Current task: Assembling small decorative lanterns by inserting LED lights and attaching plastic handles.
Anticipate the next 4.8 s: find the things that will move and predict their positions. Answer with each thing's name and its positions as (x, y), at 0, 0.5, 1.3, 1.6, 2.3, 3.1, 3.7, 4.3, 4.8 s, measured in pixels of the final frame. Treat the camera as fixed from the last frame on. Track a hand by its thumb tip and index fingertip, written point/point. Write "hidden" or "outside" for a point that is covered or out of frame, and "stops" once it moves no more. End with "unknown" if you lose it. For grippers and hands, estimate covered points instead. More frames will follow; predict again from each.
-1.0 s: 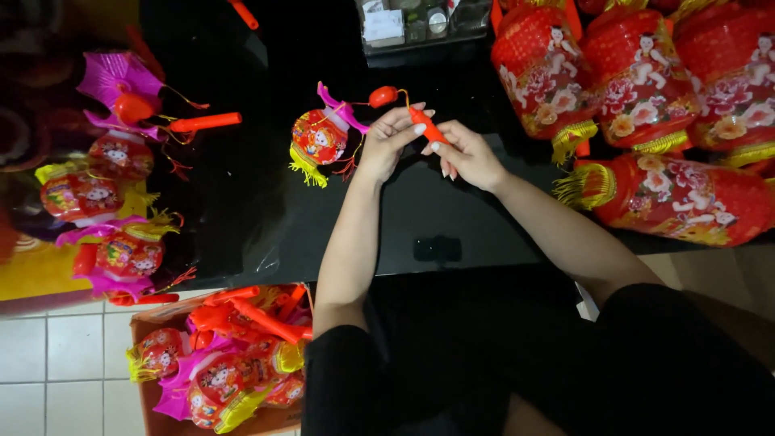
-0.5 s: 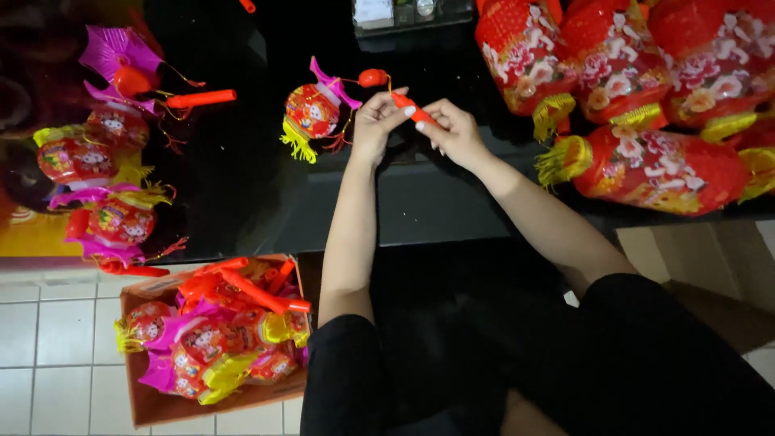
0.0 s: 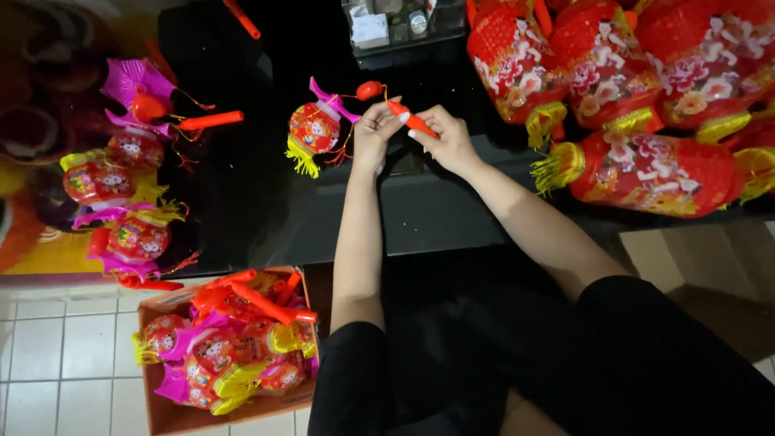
small red lantern with pink roof, yellow tassel and attached red handle: (318, 125) (329, 110) (334, 104) (334, 105) (332, 103) (348, 97) (397, 126) (395, 129) (399, 142)
left hand: (409, 117)/(398, 98) (413, 97)/(406, 76) (416, 99)/(415, 76) (418, 102)/(415, 82) (421, 99)/(423, 78) (372, 115)/(334, 71) (378, 144)/(398, 115) (379, 139)/(398, 116) (377, 149)/(407, 129)
right hand: (413, 132)/(416, 120) (417, 112)/(419, 104) (430, 107)/(419, 113) (427, 110)/(419, 114) (430, 108)/(419, 112) (439, 96)/(431, 105) (448, 89)/(432, 104) (438, 102)/(422, 111) (432, 111)/(425, 124)

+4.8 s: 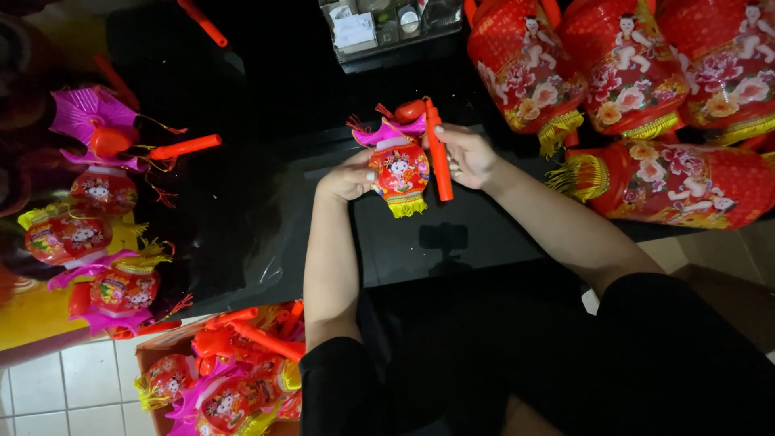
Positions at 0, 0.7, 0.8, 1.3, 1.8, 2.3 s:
small red lantern with pink roof, yellow tassel and attached red handle: (401, 165) (406, 168) (405, 166) (417, 188) (431, 216) (414, 202)
left hand: (378, 178)/(408, 149) (386, 183)/(412, 152) (391, 187)/(413, 154) (432, 221)/(409, 167) (432, 244)/(433, 227) (422, 224)/(413, 191)
right hand: (435, 128)/(427, 141) (434, 130)/(427, 138) (434, 132)/(426, 136) (450, 182)/(450, 166) (489, 246)/(464, 226) (456, 175)/(455, 180)

